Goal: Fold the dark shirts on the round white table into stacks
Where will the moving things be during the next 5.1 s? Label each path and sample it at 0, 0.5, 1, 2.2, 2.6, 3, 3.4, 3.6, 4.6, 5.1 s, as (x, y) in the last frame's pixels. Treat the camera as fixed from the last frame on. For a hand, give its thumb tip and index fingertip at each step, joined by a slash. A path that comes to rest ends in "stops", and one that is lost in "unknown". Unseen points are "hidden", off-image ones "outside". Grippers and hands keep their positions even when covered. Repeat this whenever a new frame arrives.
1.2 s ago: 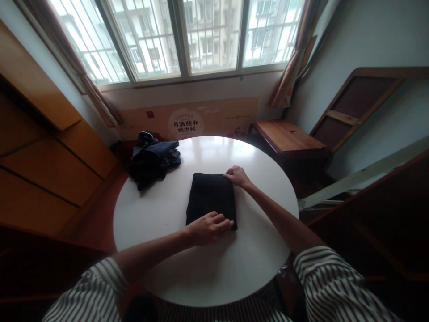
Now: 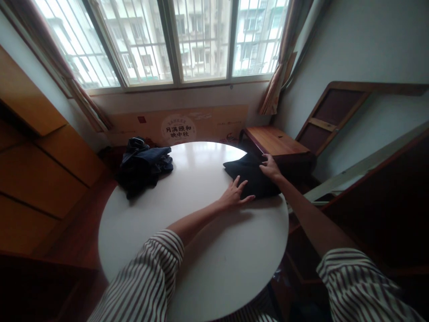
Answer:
crumpled dark gray garment: (136, 179) (136, 179) (136, 179) (136, 179) (136, 179) (136, 179) (136, 179) (136, 179) (153, 179) (157, 180)
left hand: (254, 199)/(247, 182) (252, 202)/(251, 188) (227, 224)/(228, 209) (195, 194)/(193, 183) (195, 194)/(193, 184) (194, 194)/(193, 184) (190, 186)/(191, 184) (162, 160)/(158, 156) (183, 181)/(175, 175) (166, 179)/(163, 174)
right hand: (259, 166)/(261, 156) (228, 172)/(229, 163) (236, 170)/(232, 162) (208, 185)/(205, 180) stops

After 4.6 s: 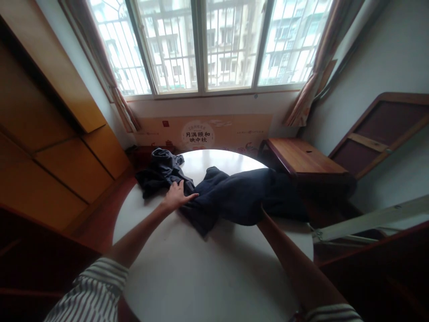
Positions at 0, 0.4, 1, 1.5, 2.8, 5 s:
navy button-up shirt: hidden hidden (232, 186) (212, 187) (236, 219) (233, 204)
crumpled dark gray garment: (168, 183) (171, 186) (151, 183) stops
left hand: (196, 189)/(189, 182) (180, 185)/(177, 179) (199, 213)/(198, 196) (151, 151)/(156, 157) (159, 169)/(167, 164) (202, 171)/(198, 168)

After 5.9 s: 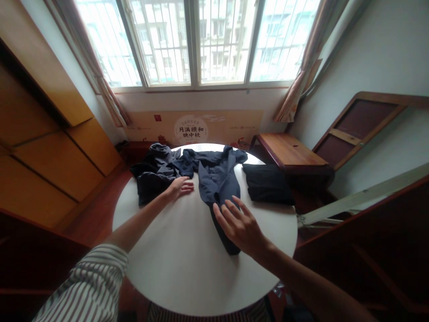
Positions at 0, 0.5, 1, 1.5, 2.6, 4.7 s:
navy button-up shirt: (219, 186) (218, 190) (201, 196) (200, 204) (207, 218) (205, 216)
right hand: (226, 211)/(215, 204) (225, 221)/(217, 217) (200, 247)/(197, 242) (230, 240)/(216, 231) (200, 206)/(199, 193) unknown

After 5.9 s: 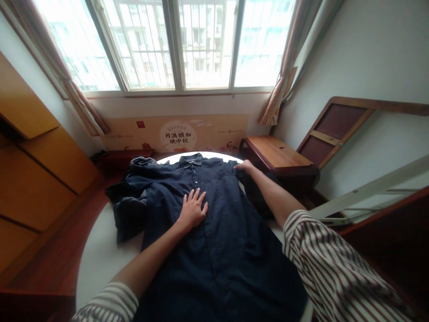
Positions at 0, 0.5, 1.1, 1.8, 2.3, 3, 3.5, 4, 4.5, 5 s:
navy button-up shirt: (209, 225) (209, 229) (209, 231) (210, 225) (209, 228) (210, 229) (210, 228) (209, 229) (204, 232) (204, 228)
right hand: (234, 163)/(238, 164) (247, 170)/(250, 171) (286, 260)/(280, 238) (244, 162)/(246, 164) (246, 158)/(248, 159) (227, 162)/(229, 158) (223, 167)/(226, 167) (217, 174)/(220, 166) (206, 207)/(205, 192) (191, 318)/(175, 273)

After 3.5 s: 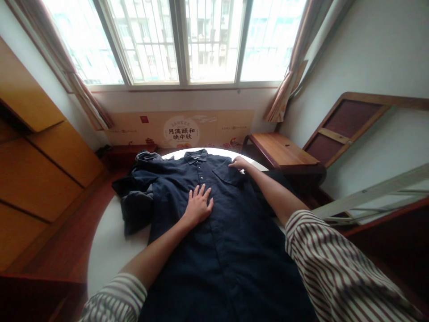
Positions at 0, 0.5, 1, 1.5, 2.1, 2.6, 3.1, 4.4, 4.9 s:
navy button-up shirt: (214, 224) (213, 225) (209, 228) (209, 223) (212, 227) (211, 229) (211, 231) (210, 228) (213, 235)
left hand: (212, 200)/(211, 189) (213, 200)/(211, 189) (199, 188)/(203, 182) (144, 175)/(136, 177) (147, 168)/(140, 169) (137, 165)/(135, 159) (181, 165)/(179, 163) (178, 173)/(181, 168) outside/(190, 280)
right hand: (228, 163)/(232, 164) (222, 171)/(225, 162) (212, 203)/(211, 188) (199, 310)/(182, 266) outside/(156, 292) outside/(158, 319) outside/(156, 317) (170, 316)/(180, 304) (264, 292)/(252, 257)

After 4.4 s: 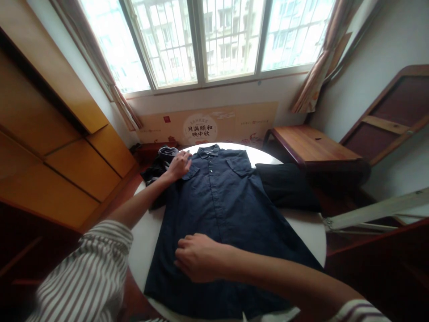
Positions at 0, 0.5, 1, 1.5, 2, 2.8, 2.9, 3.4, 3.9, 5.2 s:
left hand: (191, 163)/(193, 159) (187, 282)/(195, 245) (146, 295)/(159, 273) (151, 289)/(163, 281) (143, 284)/(150, 266) (148, 281)/(143, 278) (152, 274)/(146, 273) (161, 278)/(153, 281) (158, 218)/(150, 228) (145, 295)/(154, 293)
right hand: (178, 264)/(186, 260) (260, 268)/(252, 238) (317, 285)/(307, 251) (302, 279)/(290, 254) (317, 269)/(310, 261) (296, 246)/(290, 250) (274, 240)/(266, 243) (181, 274)/(152, 249) (178, 261)/(170, 253) (326, 276)/(314, 260)

